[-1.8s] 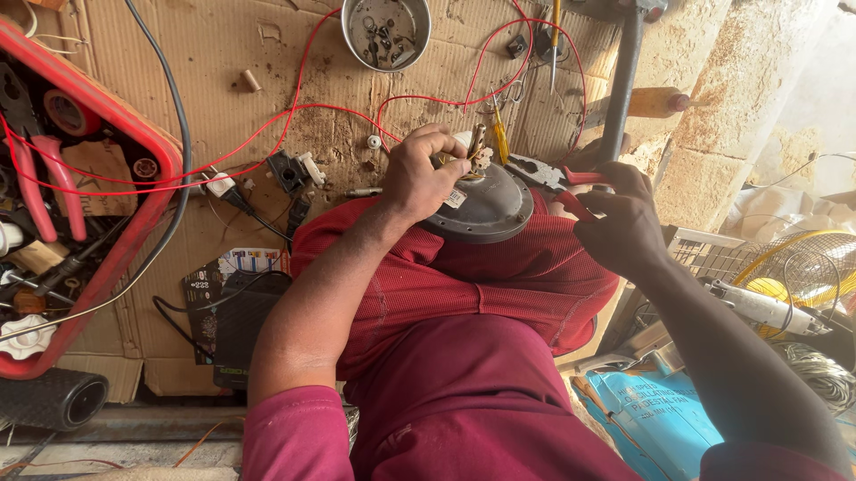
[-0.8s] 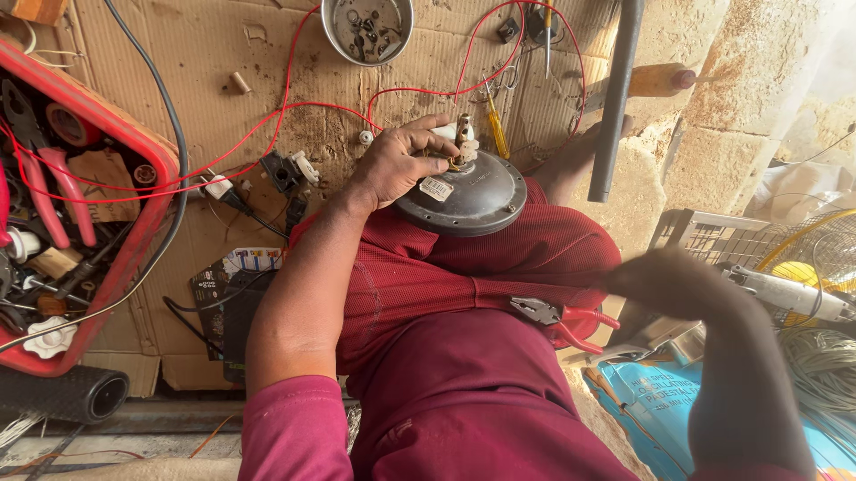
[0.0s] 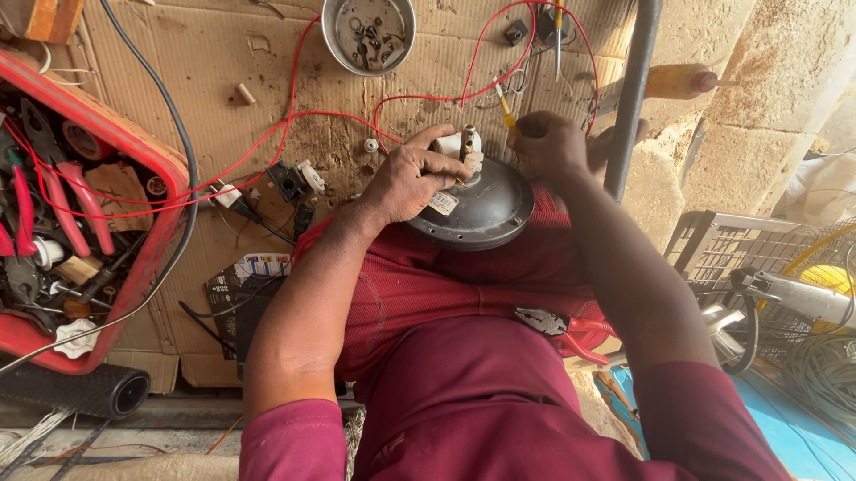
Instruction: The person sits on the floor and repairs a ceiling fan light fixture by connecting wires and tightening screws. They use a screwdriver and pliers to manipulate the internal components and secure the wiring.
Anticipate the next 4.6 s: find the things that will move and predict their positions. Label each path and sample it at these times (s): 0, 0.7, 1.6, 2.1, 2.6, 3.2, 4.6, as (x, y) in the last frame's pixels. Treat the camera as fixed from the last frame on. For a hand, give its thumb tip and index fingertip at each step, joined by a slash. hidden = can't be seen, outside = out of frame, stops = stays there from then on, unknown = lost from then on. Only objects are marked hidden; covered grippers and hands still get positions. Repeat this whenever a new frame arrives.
small yellow tester screwdriver: (508, 115) (548, 132) (489, 161) (484, 153) (474, 148) (474, 151) (518, 174)
left hand: (453, 182)/(469, 170) (443, 137)/(436, 99) (485, 150)/(497, 137) (478, 141)/(489, 129) (466, 131)/(471, 111) (469, 131)/(467, 116) (415, 128)/(411, 121)
right hand: (511, 138)/(516, 122) (566, 157)/(555, 141) (505, 205)/(515, 188) (499, 195)/(507, 178) (499, 193)/(502, 174) (502, 191)/(498, 178) (535, 180)/(519, 162)

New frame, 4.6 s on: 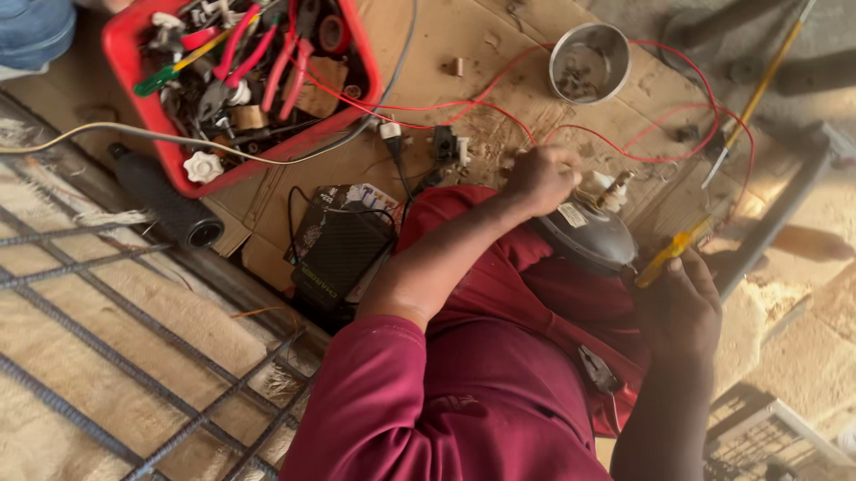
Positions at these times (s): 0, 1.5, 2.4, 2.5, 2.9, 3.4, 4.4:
small yellow tester screwdriver: (677, 244) (658, 206) (638, 183) (633, 179) (612, 174) (643, 183) (638, 184)
round dark grey ceiling fan motor: (587, 234) (589, 240) (592, 243) (592, 244) (597, 249) stops
left hand: (580, 171)/(579, 163) (591, 188)/(592, 187) (587, 212)/(596, 201) (587, 218)/(595, 210) (594, 221)/(596, 213) (600, 212)/(592, 209) (590, 211)/(593, 203)
right hand: (677, 263)/(668, 241) (644, 219)/(658, 205) (615, 194)/(623, 187) (615, 188)/(618, 187) (598, 189)/(607, 178) (616, 198)/(621, 188) (615, 190)/(624, 181)

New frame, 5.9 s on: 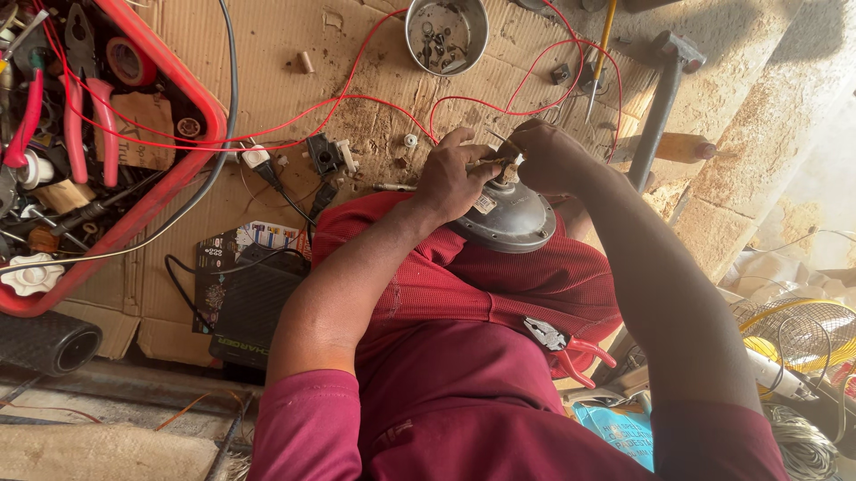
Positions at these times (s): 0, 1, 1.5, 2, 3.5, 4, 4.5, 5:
small yellow tester screwdriver: (510, 146) (527, 150) (506, 155) (485, 160) (553, 167) (548, 168) (539, 168) hidden
round dark grey ceiling fan motor: (503, 216) (500, 218) (494, 209) (470, 220) (505, 195) (499, 196) (491, 198) (489, 189)
left hand: (498, 169)/(493, 155) (498, 178)/(496, 163) (500, 167)/(508, 168) (477, 175)/(485, 163) (502, 152)/(497, 152) (495, 157)/(493, 156) (499, 156)/(487, 153) (491, 139)/(495, 141)
right hand: (526, 168)/(495, 157) (504, 167)/(507, 150) (510, 164)/(509, 150) (489, 178)/(490, 164) (568, 167)/(562, 169) (565, 162)/(557, 192) (538, 178)/(550, 169) (530, 177)/(533, 173)

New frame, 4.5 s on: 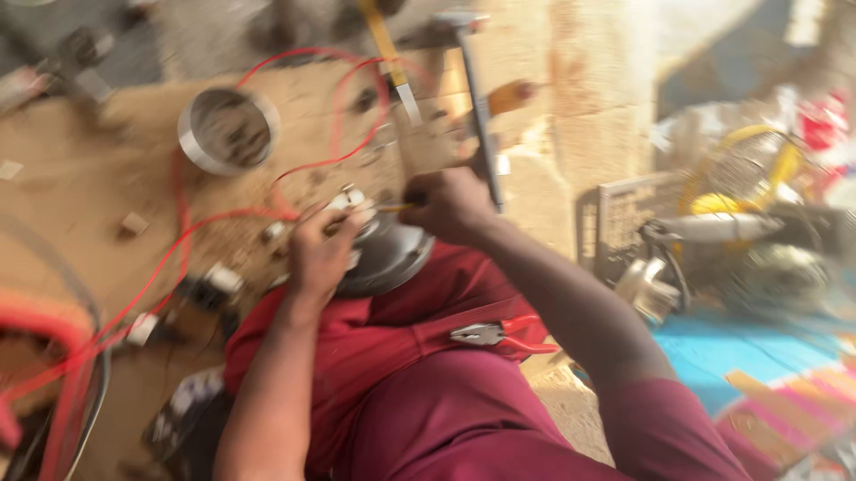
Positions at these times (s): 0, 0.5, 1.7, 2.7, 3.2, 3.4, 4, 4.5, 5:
left hand: (359, 220)/(352, 221) (344, 209)/(349, 208) (351, 217)/(350, 222) (365, 216)/(361, 210) (357, 208)/(357, 205) stops
right hand: (403, 217)/(410, 201) (402, 214)/(403, 209) (399, 200)/(413, 214) (398, 198)/(412, 212) (399, 215)/(396, 199) (397, 205)/(410, 214) (388, 216)/(387, 199) (392, 204)/(406, 207) (392, 208)/(395, 203)

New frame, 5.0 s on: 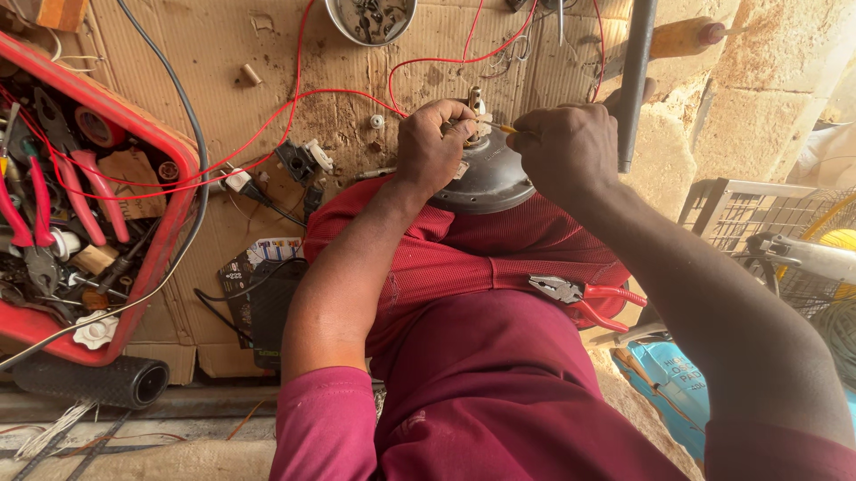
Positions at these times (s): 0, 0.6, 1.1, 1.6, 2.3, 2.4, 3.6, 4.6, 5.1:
small yellow tester screwdriver: (508, 130) (512, 125) (499, 128) (504, 124) (499, 131) (496, 128) (498, 120) (487, 93) (483, 136)
left hand: (472, 124)/(471, 118) (469, 122)/(470, 116) (469, 124)/(469, 118) (470, 116)/(468, 110) (465, 127)/(466, 121) (466, 126)/(466, 120) (457, 150)/(454, 120) (459, 146)/(456, 141) (463, 133)/(466, 128)
right hand: (515, 135)/(519, 131) (509, 135)/(511, 122) (500, 124)/(508, 142) (506, 128)/(512, 129) (504, 141)/(507, 128) (504, 138)/(507, 127) (487, 147)/(490, 126) (474, 116)/(480, 110) (476, 154)/(481, 135)

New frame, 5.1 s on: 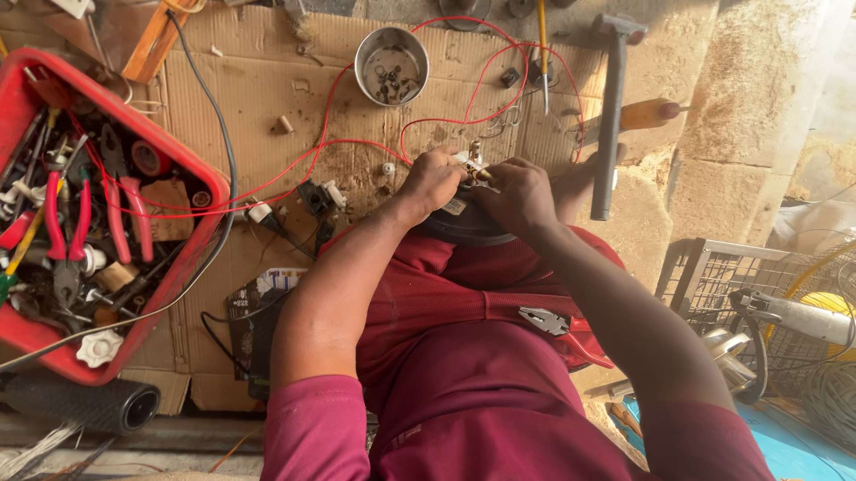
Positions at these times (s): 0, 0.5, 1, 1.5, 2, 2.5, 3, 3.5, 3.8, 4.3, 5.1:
small yellow tester screwdriver: (483, 174) (459, 196) (474, 184) (471, 181) (480, 181) (471, 181) (490, 172) (476, 176) (526, 144) (499, 168) (524, 153)
round dark grey ceiling fan motor: (473, 215) (446, 231) (448, 228) (447, 230) (454, 230) (449, 230) (456, 229) (457, 223) (474, 208) stops
left hand: (465, 173)/(468, 168) (446, 177)/(430, 179) (450, 195)/(459, 180) (450, 192)/(455, 180) (457, 192)/(455, 183) (459, 195)/(463, 183) (462, 191)/(459, 182) (463, 188)/(465, 175) (476, 181)/(470, 167) stops
right hand: (477, 189)/(481, 172) (468, 201)/(471, 199) (463, 186)/(476, 194) (461, 185)/(472, 193) (462, 190)/(472, 179) (461, 179)/(473, 185) (469, 171)/(486, 181) (475, 179)/(485, 183) (509, 150)/(509, 170) (488, 170)/(490, 160) (500, 164)/(496, 156)

